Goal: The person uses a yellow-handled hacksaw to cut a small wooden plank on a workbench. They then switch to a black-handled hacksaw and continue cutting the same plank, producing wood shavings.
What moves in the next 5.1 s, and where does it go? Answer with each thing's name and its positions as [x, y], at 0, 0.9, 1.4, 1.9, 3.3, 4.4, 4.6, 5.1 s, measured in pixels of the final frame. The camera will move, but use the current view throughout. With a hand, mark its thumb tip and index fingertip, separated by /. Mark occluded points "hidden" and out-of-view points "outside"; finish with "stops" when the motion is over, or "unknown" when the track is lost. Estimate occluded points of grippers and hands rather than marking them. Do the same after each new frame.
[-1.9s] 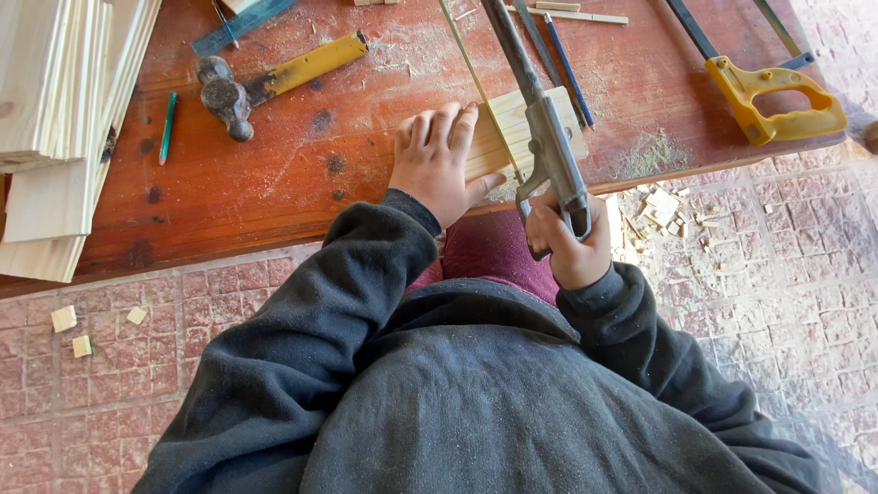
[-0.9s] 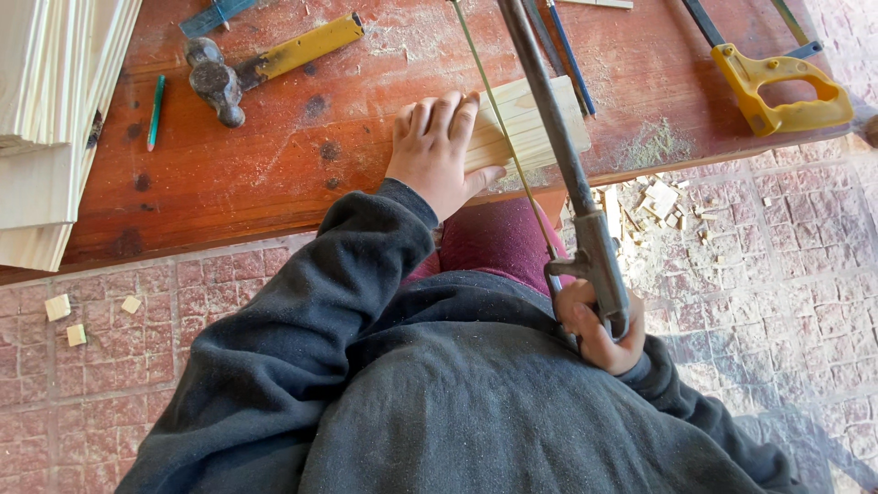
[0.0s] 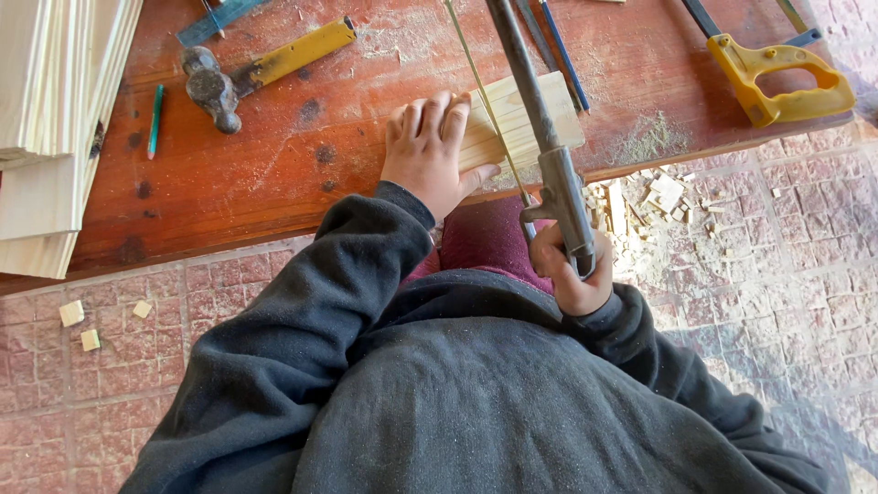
grey metal hacksaw: [540, 121] [544, 119] [553, 102] [563, 118] [575, 142] [527, 85] [550, 126] [521, 72]
right hand: [547, 245]/[541, 263] [547, 247]/[546, 261] [560, 239]/[558, 255] [571, 246]/[573, 268] [601, 299]/[600, 323] [545, 213]/[550, 242] [563, 261]/[567, 288] [537, 202]/[543, 232]

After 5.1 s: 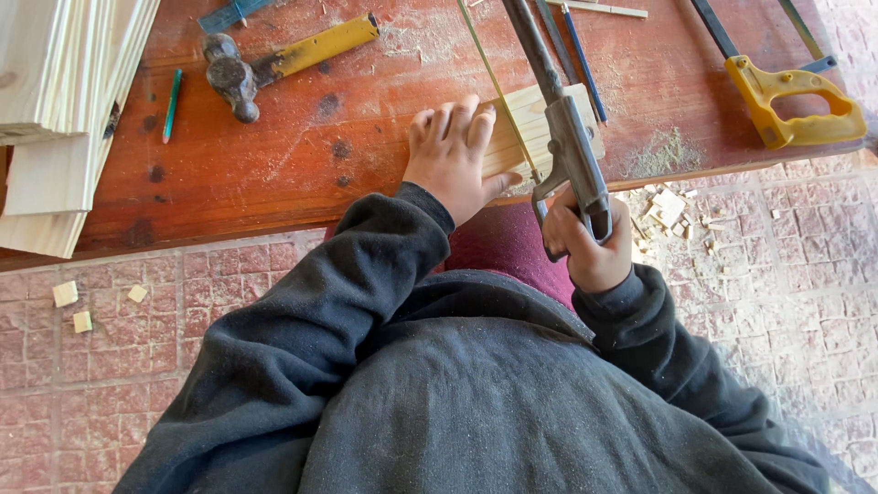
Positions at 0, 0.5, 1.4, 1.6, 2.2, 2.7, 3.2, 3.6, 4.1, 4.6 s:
grey metal hacksaw: [547, 80] [582, 139] [589, 140] [561, 86] [577, 82] [567, 81] [613, 85] [632, 79] [639, 81] [643, 88]
small pale wooden plank: [508, 136] [510, 138] [516, 139] [515, 138] [518, 137] [517, 133] [502, 128] [497, 114] [502, 118] [505, 110]
left hand: [515, 179]/[488, 115] [515, 183]/[491, 117] [523, 183]/[495, 118] [525, 180]/[492, 116] [526, 182]/[498, 118] [527, 180]/[498, 116] [522, 186]/[493, 95] [490, 160]/[507, 69] [502, 119]/[503, 94] [500, 116]/[501, 95]
right hand: [554, 209]/[558, 239] [590, 288]/[589, 317] [592, 273]/[591, 296] [563, 211]/[568, 243] [575, 199]/[583, 224] [561, 202]/[568, 223] [587, 219]/[578, 235] [593, 237]/[589, 250] [598, 253]/[596, 253] [600, 262]/[597, 267]

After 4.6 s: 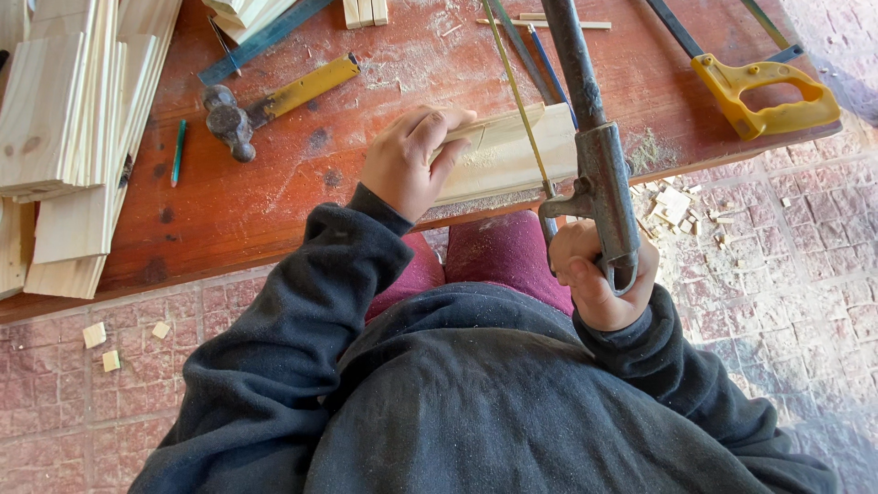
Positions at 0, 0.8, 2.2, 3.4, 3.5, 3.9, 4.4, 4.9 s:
grey metal hacksaw: [589, 104] [549, 125] [537, 136] [539, 139] [541, 140] [520, 103] [532, 125] [525, 125]
small pale wooden plank: [473, 134] [458, 153] [474, 161] [485, 160] [484, 158] stops
left hand: [469, 140]/[467, 121] [472, 196]/[456, 140] [499, 196]/[472, 156] stops
right hand: [569, 268]/[570, 273] [555, 277]/[557, 285] [542, 257]/[539, 274] [562, 292]/[559, 310] [564, 295]/[561, 313] [531, 231]/[531, 256] [543, 257]/[545, 279] [539, 241]/[547, 274]

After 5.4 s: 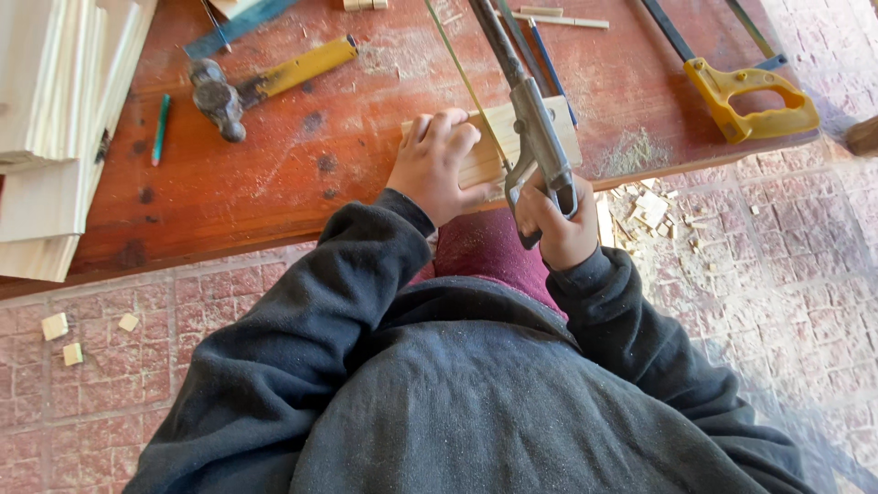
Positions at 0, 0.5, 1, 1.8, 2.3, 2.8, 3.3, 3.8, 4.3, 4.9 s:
grey metal hacksaw: [514, 71] [543, 121] [529, 101] [565, 147] [531, 102] [535, 93] [532, 119] [534, 104] [552, 147] [555, 152]
right hand: [522, 189]/[528, 221] [552, 254]/[554, 280] [535, 223]/[537, 250] [580, 282]/[584, 307] [535, 226]/[537, 251] [544, 224]/[545, 246] [552, 259]/[553, 273] [551, 231]/[554, 253] [580, 299]/[584, 317] [585, 304]/[588, 324]

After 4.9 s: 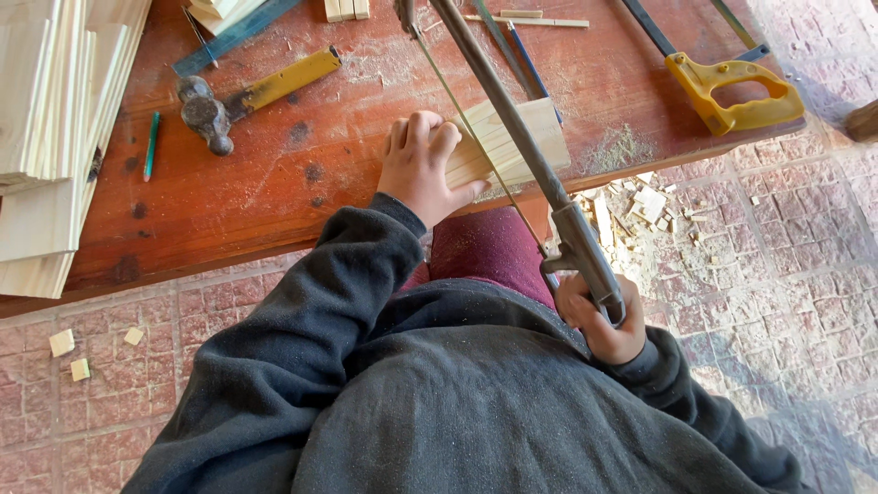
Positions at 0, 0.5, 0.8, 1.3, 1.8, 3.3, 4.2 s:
grey metal hacksaw: [532, 151] [521, 138] [528, 147] [539, 169] [514, 136] [534, 154] [536, 153]
right hand: [568, 301]/[572, 321] [557, 289]/[560, 307] [563, 295]/[567, 315] [574, 317]/[575, 339] [533, 262]/[540, 280] [574, 305]/[578, 327] [579, 305]/[585, 329]

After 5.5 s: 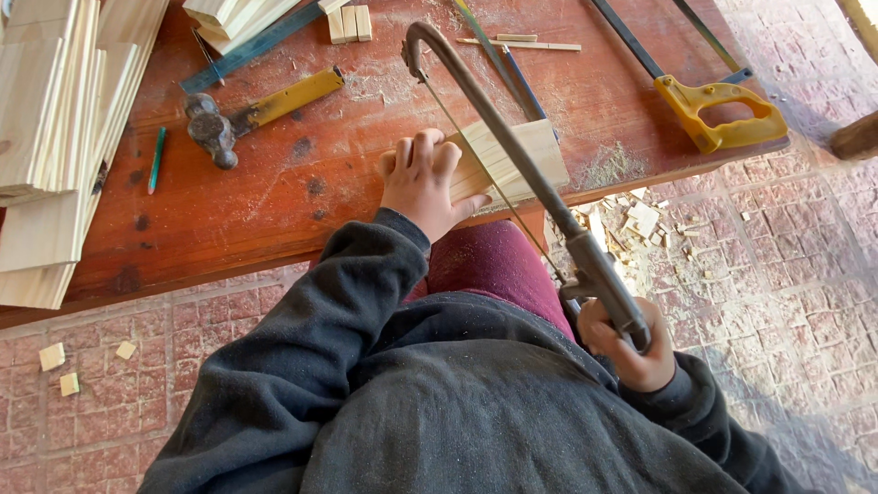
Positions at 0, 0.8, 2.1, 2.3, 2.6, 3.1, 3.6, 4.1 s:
grey metal hacksaw: [540, 182] [534, 170] [510, 149] [539, 183] [506, 125] [509, 134] [563, 126] [568, 124]
small pale wooden plank: [462, 166] [462, 165] [462, 167] [461, 166] [461, 166] [463, 169] [462, 141] [475, 144]
left hand: [483, 204]/[451, 163] [480, 206]/[455, 159] [482, 206]/[452, 164] [481, 206]/[453, 163] [477, 204]/[448, 163] [481, 209]/[458, 162] [469, 192]/[470, 115] [455, 148]/[468, 113]
right hand: [588, 326]/[592, 349] [572, 316]/[576, 336] [544, 276]/[551, 296] [579, 328]/[587, 350] [535, 242]/[543, 265] [526, 261]/[532, 277] [553, 273]/[559, 281] [562, 281]/[567, 289]

